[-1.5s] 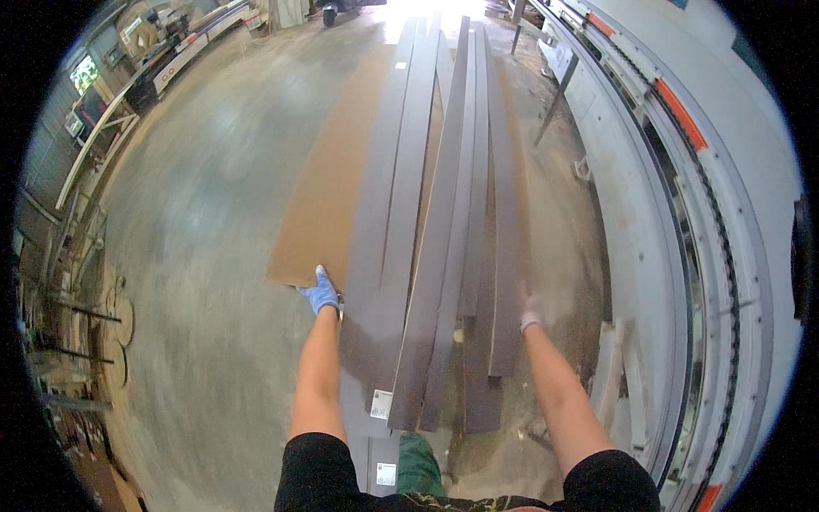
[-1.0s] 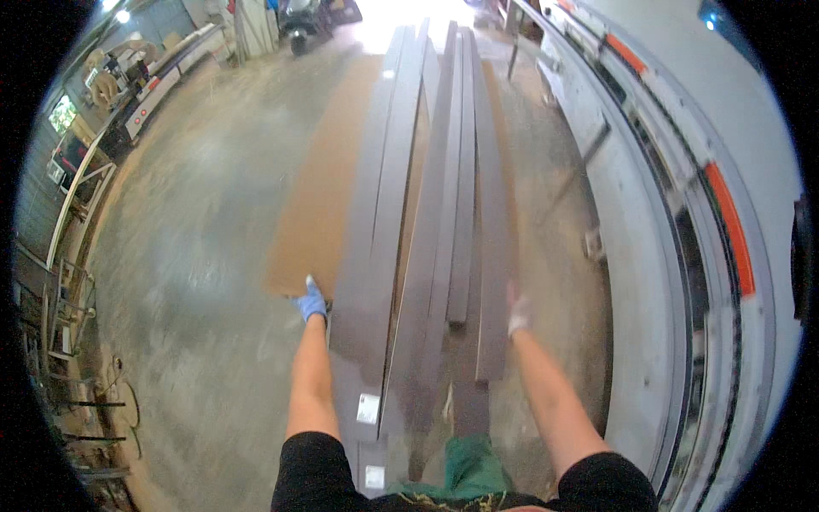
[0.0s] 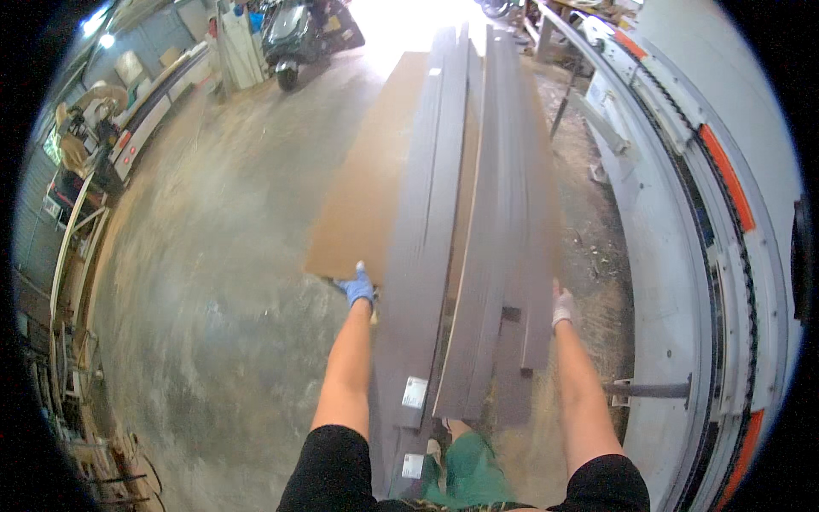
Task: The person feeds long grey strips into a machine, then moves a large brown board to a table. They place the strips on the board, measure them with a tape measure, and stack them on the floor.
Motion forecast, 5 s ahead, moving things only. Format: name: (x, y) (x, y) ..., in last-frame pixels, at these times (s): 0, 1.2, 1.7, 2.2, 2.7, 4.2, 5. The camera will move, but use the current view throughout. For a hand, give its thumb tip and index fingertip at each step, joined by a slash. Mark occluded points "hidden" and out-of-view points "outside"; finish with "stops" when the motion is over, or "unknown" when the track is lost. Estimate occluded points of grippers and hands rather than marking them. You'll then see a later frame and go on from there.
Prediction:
brown-topped cart: (429, 186) (457, 86) stops
long grey strip: (481, 211) (499, 127) (490, 97) (466, 105) (448, 75) (508, 6) (583, 27)
left hand: (367, 263)/(340, 276) (275, 197)/(260, 204) (248, 220)/(230, 233) (325, 72)/(315, 72) (361, 65)/(353, 66) outside (570, 4)/(571, 7)
right hand: (556, 282)/(558, 294) (430, 257)/(452, 240) (458, 119)/(480, 115) (434, 101)/(456, 97) (422, 66)/(440, 69) outside (577, 18)/(585, 21)

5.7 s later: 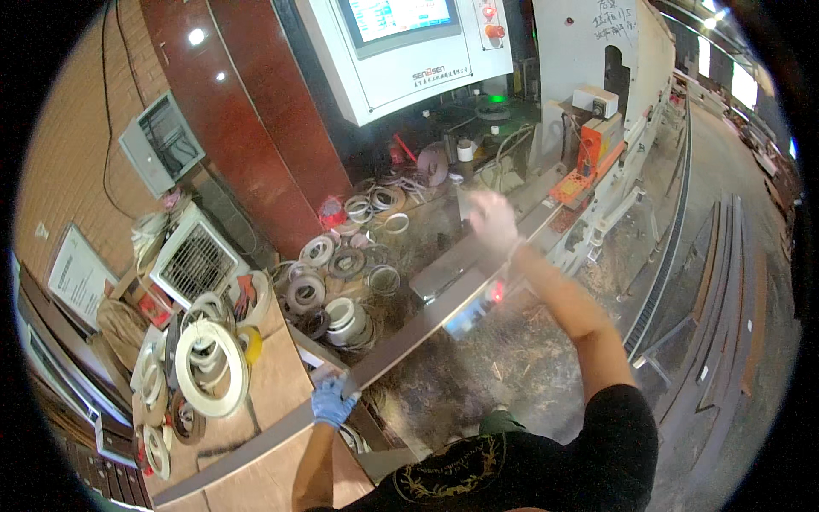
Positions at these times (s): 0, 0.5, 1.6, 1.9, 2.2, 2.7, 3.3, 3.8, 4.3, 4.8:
long grey strip: (403, 340) (409, 347) (432, 326) (440, 321) (460, 301) (450, 281) (477, 223) stops
long grey strip with white label: (732, 371) (732, 371) (732, 371) (732, 371) (732, 371) (732, 371) (732, 371) (732, 371) (732, 371) (746, 358)
left hand: (359, 394)/(342, 371) (361, 396)/(345, 375) (360, 388)/(351, 361) (371, 381)/(362, 353) (404, 353)/(395, 328) (465, 353)/(458, 332) (544, 410)/(542, 394) (494, 464)/(487, 452) (501, 462)/(492, 451) (525, 454)/(518, 442)
right hand: (475, 210)/(471, 195) (437, 48)/(434, 28) (471, 287)/(499, 266) (481, 279)/(508, 258) (513, 247)/(534, 232) (593, 367)/(601, 356) (658, 445)/(665, 452) (708, 396)/(699, 404) (690, 417)/(684, 423) (698, 467)/(692, 476)

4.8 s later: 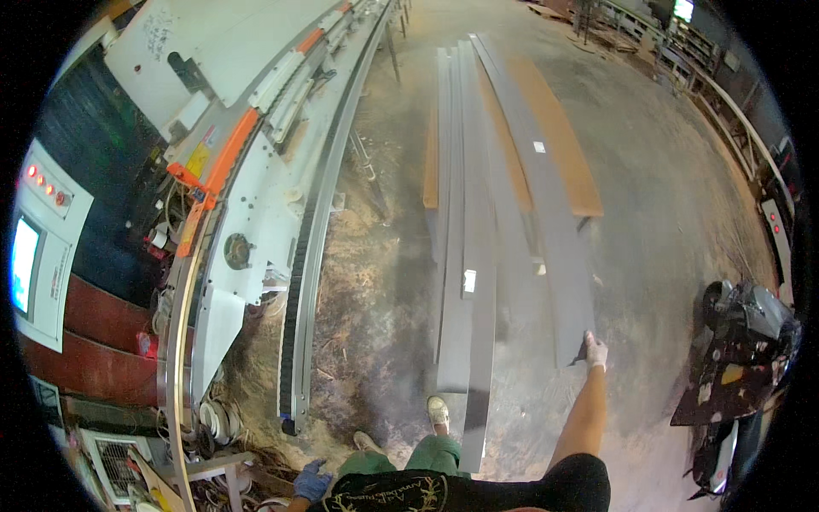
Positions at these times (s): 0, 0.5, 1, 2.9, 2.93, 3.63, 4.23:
long grey strip with white label: (550, 186) (510, 226) (303, 417) (183, 504) (182, 501) (182, 460) (178, 437)
left hand: (330, 474)/(322, 464) (403, 442)/(402, 422) outside outside outside outside/(189, 506) (204, 495)/(183, 487)
right hand: (578, 333)/(582, 341) (517, 385)/(514, 378) (311, 392)/(314, 382) outside outside (191, 423)/(189, 395) (175, 404)/(177, 369)

